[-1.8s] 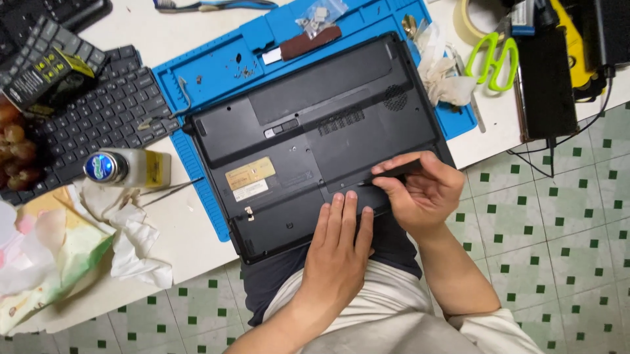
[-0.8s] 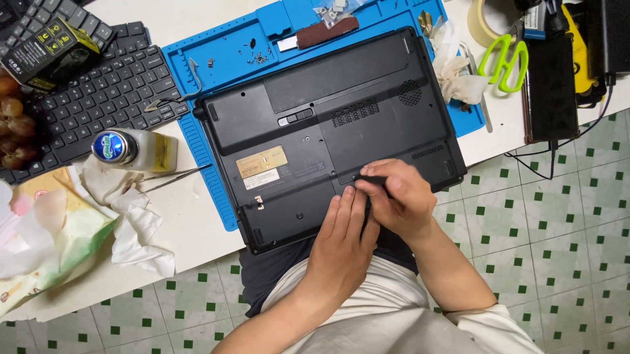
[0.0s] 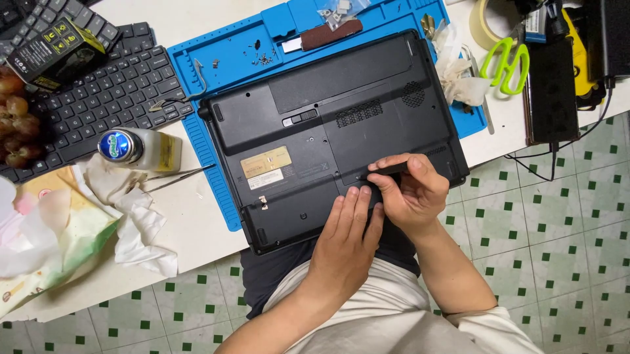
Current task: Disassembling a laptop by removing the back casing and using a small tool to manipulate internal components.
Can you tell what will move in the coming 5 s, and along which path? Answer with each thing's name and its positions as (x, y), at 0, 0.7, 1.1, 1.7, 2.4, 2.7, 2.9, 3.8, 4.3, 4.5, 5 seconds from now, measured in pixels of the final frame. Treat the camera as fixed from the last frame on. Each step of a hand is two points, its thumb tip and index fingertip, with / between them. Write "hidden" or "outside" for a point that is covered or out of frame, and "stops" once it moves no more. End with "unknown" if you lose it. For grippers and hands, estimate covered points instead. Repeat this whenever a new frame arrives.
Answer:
black precision screwdriver: (390, 170) (371, 175) (372, 177) (372, 175) (369, 171) (370, 171) (380, 171) (376, 173) (379, 175) stops
right hand: (374, 173)/(415, 162) (360, 181)/(386, 171) (371, 173)/(384, 174) (370, 175)/(384, 169) (360, 173)/(380, 161) (367, 176)/(383, 167) (375, 172)/(395, 164) (370, 178)/(395, 166) (379, 173)/(395, 169) (372, 174)/(397, 169) (383, 176)/(405, 170)

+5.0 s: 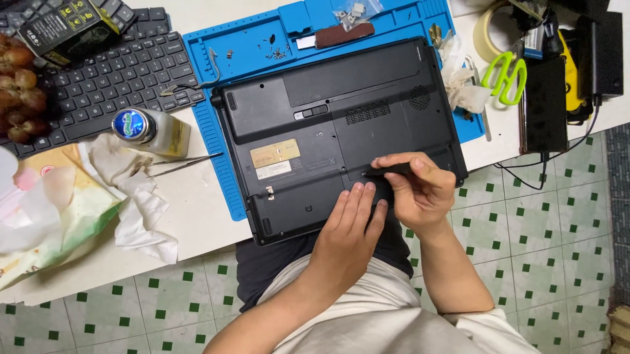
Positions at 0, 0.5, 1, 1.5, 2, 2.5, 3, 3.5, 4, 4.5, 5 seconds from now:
black precision screwdriver: (391, 169) (398, 165) (397, 169) (448, 149) (451, 164) (458, 156) (447, 156) (446, 153) (435, 156) (455, 147) (441, 153)
left hand: (370, 227)/(384, 201) (371, 227)/(385, 203) (379, 230)/(386, 204) (356, 195)/(344, 180) (377, 197)/(351, 169) (372, 192)/(353, 171) (367, 177)/(353, 145) (370, 176)/(355, 147) (370, 176)/(355, 147) (376, 175)/(368, 149) (418, 174)/(407, 165)
right hand: (391, 171)/(416, 164) (392, 166)/(424, 154) (386, 174)/(427, 154) (445, 147)/(495, 135) (456, 160)/(472, 133) (461, 156)/(492, 129) (430, 156)/(481, 143) (428, 155)/(474, 140) (416, 159)/(458, 148) (450, 146)/(477, 133) (446, 152)/(469, 134)

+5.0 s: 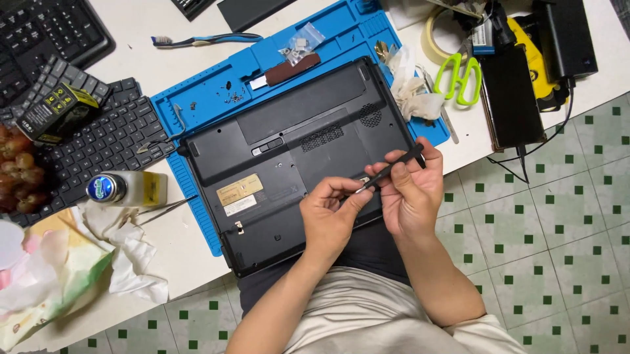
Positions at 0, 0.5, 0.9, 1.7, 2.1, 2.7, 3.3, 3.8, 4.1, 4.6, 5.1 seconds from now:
black precision screwdriver: (393, 166) (401, 178) (408, 198) (422, 199) (402, 166) (394, 166) (370, 167) (372, 164) (377, 165) (374, 161) (373, 168)
left hand: (371, 191)/(360, 184) (371, 195)/(361, 194) (373, 219)/(372, 219) (377, 211)/(374, 211) (370, 199)/(364, 188) (361, 203)/(364, 190) (359, 206)/(363, 189) stops
right hand: (399, 165)/(421, 143) (404, 177)/(442, 154) (407, 203)/(453, 174) (415, 201)/(466, 188) (393, 176)/(429, 157) (387, 175)/(417, 156) (368, 175)/(380, 160) (374, 170)/(380, 155) (378, 168)/(387, 156) (369, 177)/(388, 152) (375, 169)/(382, 160)

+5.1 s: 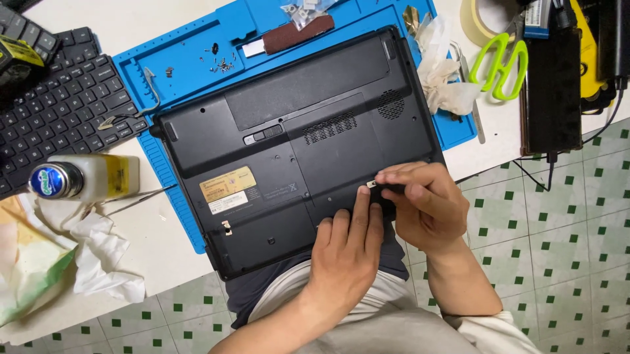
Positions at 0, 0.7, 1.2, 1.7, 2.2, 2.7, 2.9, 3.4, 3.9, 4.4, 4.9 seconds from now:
left hand: (367, 226)/(374, 206) (358, 216)/(368, 199) (360, 182)/(348, 183) (361, 186)/(350, 201) (362, 189)/(349, 201) (359, 192)/(349, 206) (360, 193)/(349, 208) (361, 197)/(351, 209) (364, 200)/(353, 209) stops
right hand: (392, 183)/(409, 186) (401, 183)/(422, 183) (389, 186)/(416, 177) (392, 188)/(409, 181) (384, 191)/(396, 181) (390, 184)/(415, 176) (389, 187)/(408, 176) (387, 186)/(405, 178) (389, 187)/(402, 178) (384, 184)/(409, 174) (391, 180)/(421, 167)

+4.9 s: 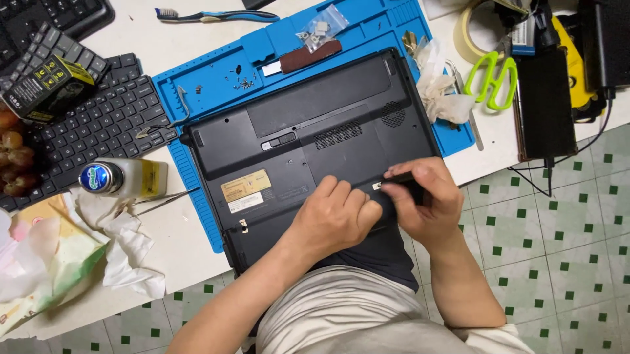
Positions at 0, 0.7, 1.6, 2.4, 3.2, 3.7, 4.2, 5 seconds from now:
black precision screwdriver: (399, 178) (382, 195) (339, 203) (331, 203) (335, 206) (343, 205) (338, 206) (346, 206)
left hand: (369, 199)/(361, 211) (327, 212)/(312, 198) (327, 210)/(311, 205) (286, 237)/(275, 219) (281, 232)/(271, 208) (276, 227)/(269, 207) (276, 228)/(270, 207) (325, 252)/(318, 210)
right hand: (394, 180)/(419, 166) (373, 198)/(418, 179) (335, 209)/(341, 202) (333, 211)/(341, 203) (332, 208)/(342, 202) (342, 205)/(352, 198) (333, 208)/(348, 197) (340, 205)/(356, 205)

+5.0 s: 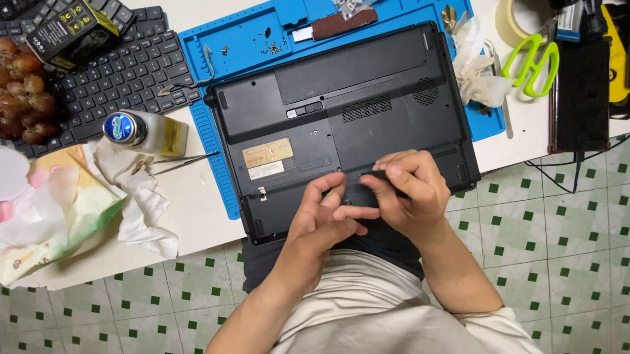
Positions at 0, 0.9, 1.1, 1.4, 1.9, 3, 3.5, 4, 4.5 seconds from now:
black precision screwdriver: (378, 175) (382, 173) (371, 172) (373, 172) (366, 171) (372, 173) (405, 171) hidden hidden
left hand: (353, 219)/(346, 180) (340, 204)/(334, 173) (341, 202)/(335, 174) (340, 201)/(334, 174) (341, 200)/(335, 177) (336, 200)/(330, 175) (332, 201)/(327, 177) (330, 200)/(328, 180) (328, 207)/(325, 183)
right hand: (370, 175)/(392, 173) (380, 173)/(400, 168) (367, 179)/(388, 172) (377, 172)/(389, 168) (363, 176)/(380, 166) (365, 176)/(386, 161) (393, 174)/(436, 152) (413, 175)/(426, 137) (430, 158)/(407, 147)

